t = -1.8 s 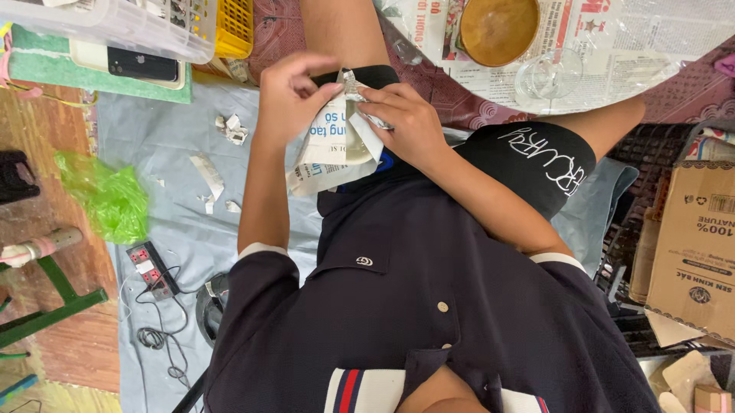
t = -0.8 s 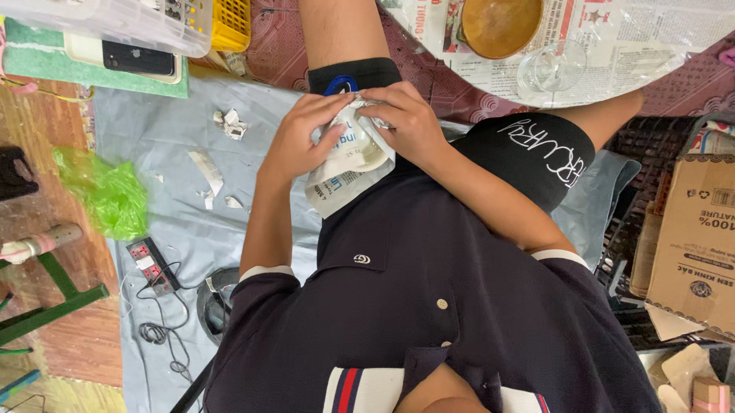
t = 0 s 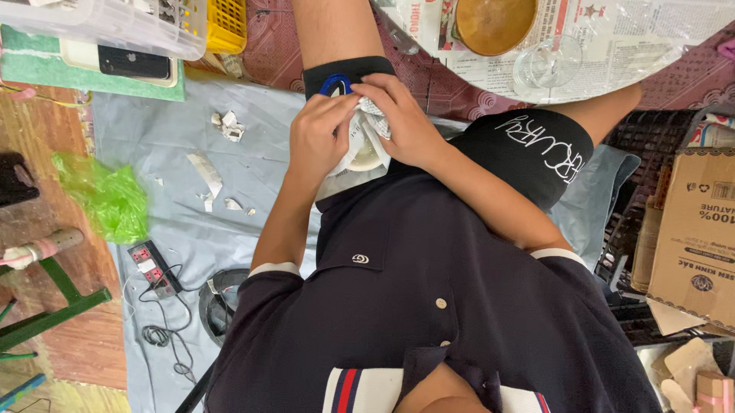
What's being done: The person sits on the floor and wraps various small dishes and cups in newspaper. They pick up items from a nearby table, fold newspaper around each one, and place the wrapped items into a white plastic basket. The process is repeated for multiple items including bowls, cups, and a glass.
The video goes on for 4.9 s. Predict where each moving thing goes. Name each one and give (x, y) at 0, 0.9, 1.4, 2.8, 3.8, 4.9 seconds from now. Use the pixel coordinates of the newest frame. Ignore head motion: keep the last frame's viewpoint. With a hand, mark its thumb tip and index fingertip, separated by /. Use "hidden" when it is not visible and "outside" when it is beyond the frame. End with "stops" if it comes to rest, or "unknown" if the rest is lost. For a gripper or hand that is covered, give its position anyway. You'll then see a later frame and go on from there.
small white cup: (363, 147) (357, 143) (379, 104) hidden hidden hidden
crumpled newspaper sheet with blue lettering: (359, 140) (342, 137) (351, 96) (691, 21) outside outside
left hand: (349, 111)/(356, 95) (330, 172)/(312, 193) (361, 157)/(363, 144) (654, 27)/outside (622, 10)/outside (619, 6)/outside
right hand: (365, 122)/(357, 83) (367, 122)/(359, 98) (396, 88)/(400, 69) outside (665, 1)/outside outside

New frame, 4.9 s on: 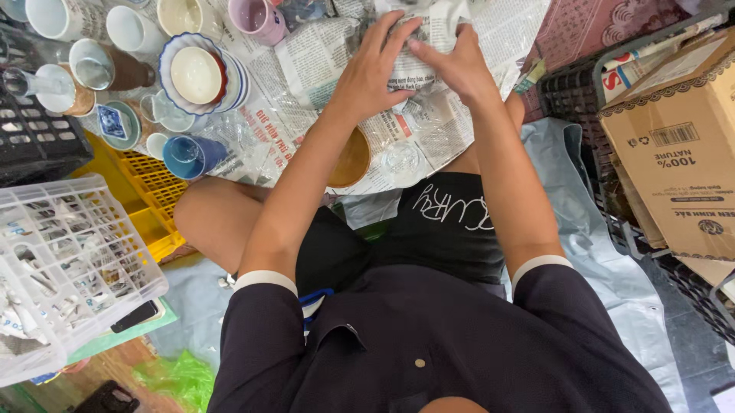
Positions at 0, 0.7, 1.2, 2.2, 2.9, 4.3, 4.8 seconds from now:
crumpled newspaper sheet with blue lettering: (423, 52) (442, 70) (443, 63) (432, 63) (439, 56) (448, 45) (444, 43)
left hand: (413, 94)/(418, 20) (403, 47)/(399, 37) (422, 49)/(427, 33) (393, 54)/(387, 48) (429, 87)/(456, 7) (443, 67)/(433, 17) (433, 74)/(427, 13)
right hand: (416, 44)/(443, 23) (476, 35)/(456, 27) (480, 36)/(447, 30) (459, 36)/(485, 18) (457, 56)/(469, 38) (408, 113)/(410, 89) (428, 123)/(435, 88)

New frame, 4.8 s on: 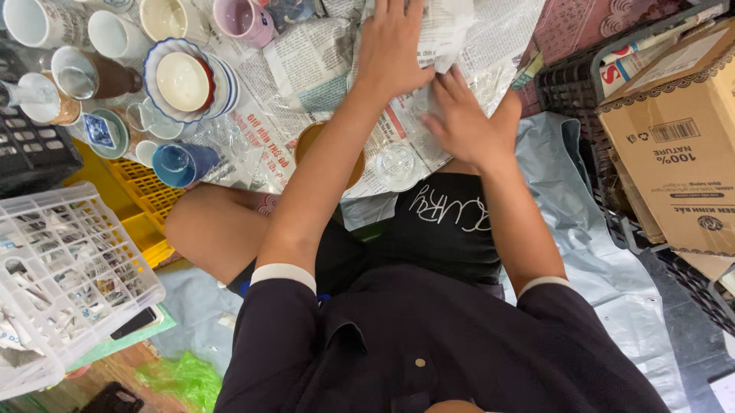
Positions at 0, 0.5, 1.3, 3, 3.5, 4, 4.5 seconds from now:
crumpled newspaper sheet with blue lettering: (440, 32) (416, 33) (416, 33) (425, 43) (423, 47) (430, 45) (431, 48)
left hand: (429, 65)/(420, 1) (414, 120)/(407, 55) (371, 187)/(379, 159) (400, 82)/(385, 10) (402, 88)/(392, 5) (404, 87)/(399, 8) (413, 83)/(406, 16)
right hand: (425, 117)/(431, 80) (442, 120)/(439, 97) (418, 91)/(418, 44) (418, 60)/(422, 15) (434, 42)/(437, 10) unknown

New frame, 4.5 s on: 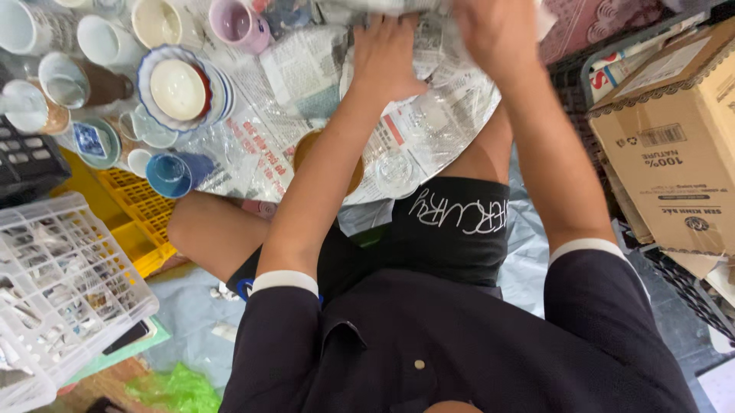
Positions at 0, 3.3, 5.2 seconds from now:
crumpled newspaper sheet with blue lettering: (434, 48) (431, 65) (392, 47)
left hand: (417, 84)/(409, 17) outside (405, 36)/outside
right hand: (464, 23)/(459, 15) outside (432, 13)/outside

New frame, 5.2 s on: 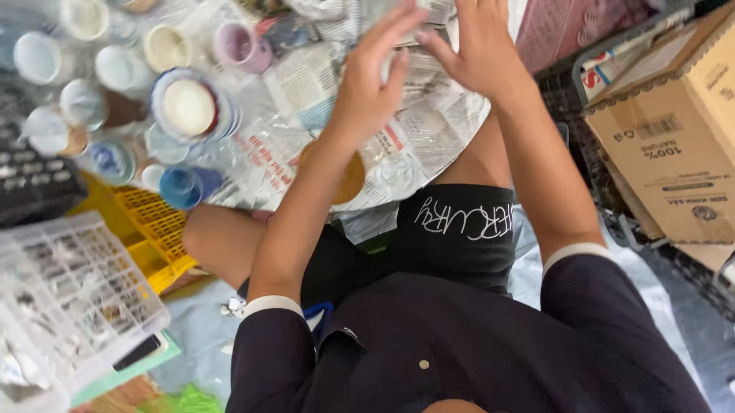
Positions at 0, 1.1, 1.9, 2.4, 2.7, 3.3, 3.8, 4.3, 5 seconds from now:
newspaper sheet with blue headline and photo: hidden hidden (16, 317) (211, 370) (299, 310) (334, 277) (355, 257) (329, 262) (294, 282)
left hand: (400, 54)/(420, 13) (105, 399)/(79, 397) outside (189, 369)/(165, 356) (246, 328)/(235, 304) (345, 315)/(299, 279) (348, 284)/(344, 273) (313, 295)/(311, 276) (321, 317)/(316, 305)
right hand: (423, 37)/outside outside/(172, 397) (241, 405)/(195, 393) (262, 369)/(218, 332) (322, 281)/(315, 270) (352, 261)/(352, 239) (370, 246)/(379, 224) (363, 257)/(392, 229) (304, 272)/(294, 250)

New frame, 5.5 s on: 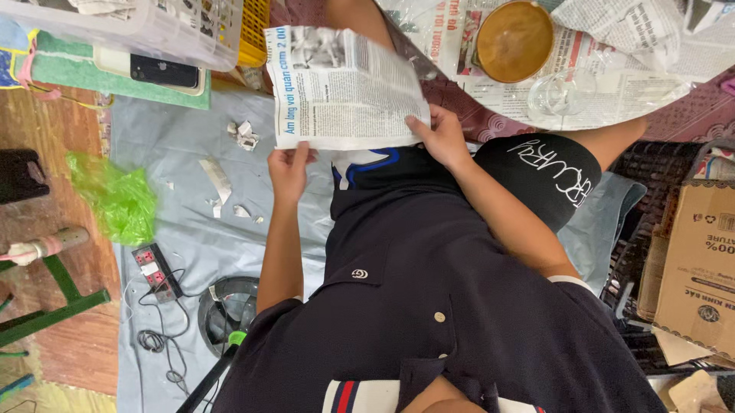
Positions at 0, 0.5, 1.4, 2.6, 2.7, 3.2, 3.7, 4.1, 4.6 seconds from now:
newspaper sheet with blue headline and photo: (347, 89) (353, 94) (357, 89) (350, 98) (356, 100) (372, 132) (384, 137) (390, 136) (386, 145)
small red bowl with white inside: hidden hidden hidden (372, 32) (350, 83) (365, 116) (369, 135) stops
left hand: (303, 140)/(296, 133) (378, 123)/(378, 84) (390, 111)/(387, 72) (402, 135)/(392, 98) (403, 137)/(393, 97) (318, 131)/(295, 108) (335, 137)/(336, 124) (369, 167)/(365, 139) (376, 168)/(361, 133)
right hand: (410, 117)/(410, 113) (405, 139)/(410, 128) outside (388, 85)/(379, 59) (371, 122)/(356, 90) (379, 143)/(361, 133) (375, 165)/(364, 156) (383, 153)/(378, 134) (407, 131)/(389, 110)

